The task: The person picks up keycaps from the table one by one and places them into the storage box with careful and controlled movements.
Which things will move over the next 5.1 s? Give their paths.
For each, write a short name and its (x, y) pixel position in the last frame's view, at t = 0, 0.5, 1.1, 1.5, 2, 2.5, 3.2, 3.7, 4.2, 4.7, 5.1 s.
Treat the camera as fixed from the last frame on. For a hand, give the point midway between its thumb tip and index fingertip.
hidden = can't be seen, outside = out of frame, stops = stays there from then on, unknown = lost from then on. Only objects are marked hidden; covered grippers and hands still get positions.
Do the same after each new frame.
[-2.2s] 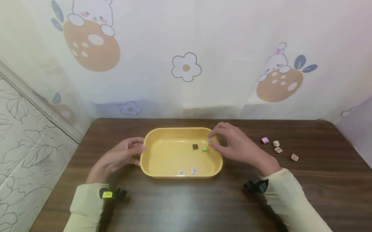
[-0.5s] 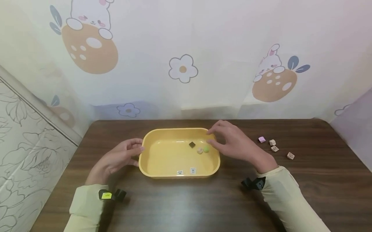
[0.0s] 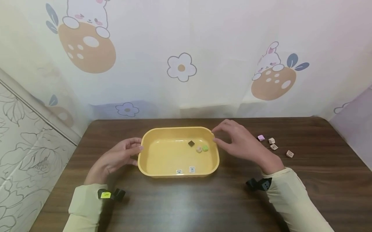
right hand: (219, 138) (228, 138) (239, 140) (249, 142) (261, 145) (270, 147) (284, 153) (290, 155) (295, 157) (298, 159) (300, 160)

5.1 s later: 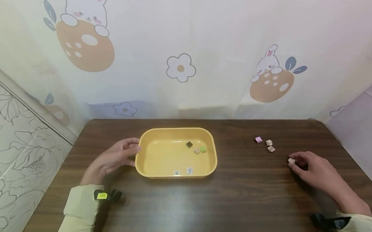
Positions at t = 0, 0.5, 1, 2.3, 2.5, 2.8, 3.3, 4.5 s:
beige keycap with brown print: (291, 160) (287, 160) (286, 161) (280, 153) (277, 152) (271, 150) (264, 148) (236, 142)
right hand: (296, 162) (296, 163) (293, 163) (287, 156) (283, 155) (279, 153) (271, 151) (243, 146)

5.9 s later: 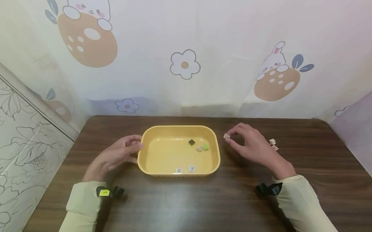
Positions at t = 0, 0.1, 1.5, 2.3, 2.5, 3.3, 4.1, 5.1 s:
beige keycap with brown print: (226, 137) (226, 137) (208, 135) (204, 136) (201, 145) stops
right hand: (232, 139) (232, 139) (214, 137) (209, 138) (212, 135) (232, 130) (242, 135) (257, 136)

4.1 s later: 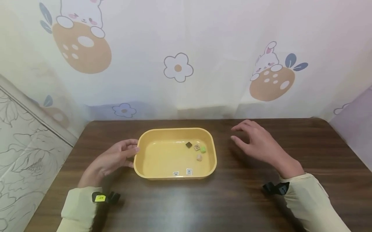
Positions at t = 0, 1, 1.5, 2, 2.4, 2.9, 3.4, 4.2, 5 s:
right hand: (238, 136) (254, 136) (265, 136) (272, 139) (276, 142) (277, 148) stops

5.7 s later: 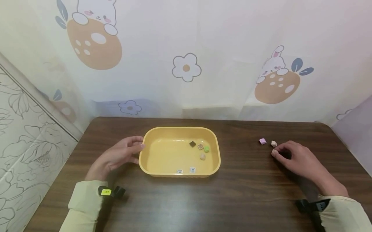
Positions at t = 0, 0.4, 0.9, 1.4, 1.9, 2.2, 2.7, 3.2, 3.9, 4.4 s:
beige keycap with brown print: (274, 152) (272, 151) (267, 148) (262, 145) (257, 141) (255, 139) (247, 139) (243, 136) (234, 135) (227, 136)
right hand: (280, 153) (278, 152) (273, 150) (268, 146) (263, 143) (260, 142) (253, 141) (248, 138) (239, 137) (233, 137)

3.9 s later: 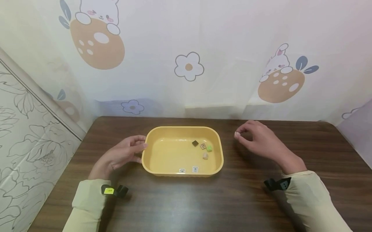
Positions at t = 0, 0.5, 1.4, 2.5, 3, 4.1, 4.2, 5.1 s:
beige keycap with brown print: (237, 135) (230, 135) (224, 135) (210, 136) (208, 136) (205, 147) stops
right hand: (242, 136) (236, 137) (229, 136) (216, 138) (214, 139) (229, 137) (236, 137) (256, 141)

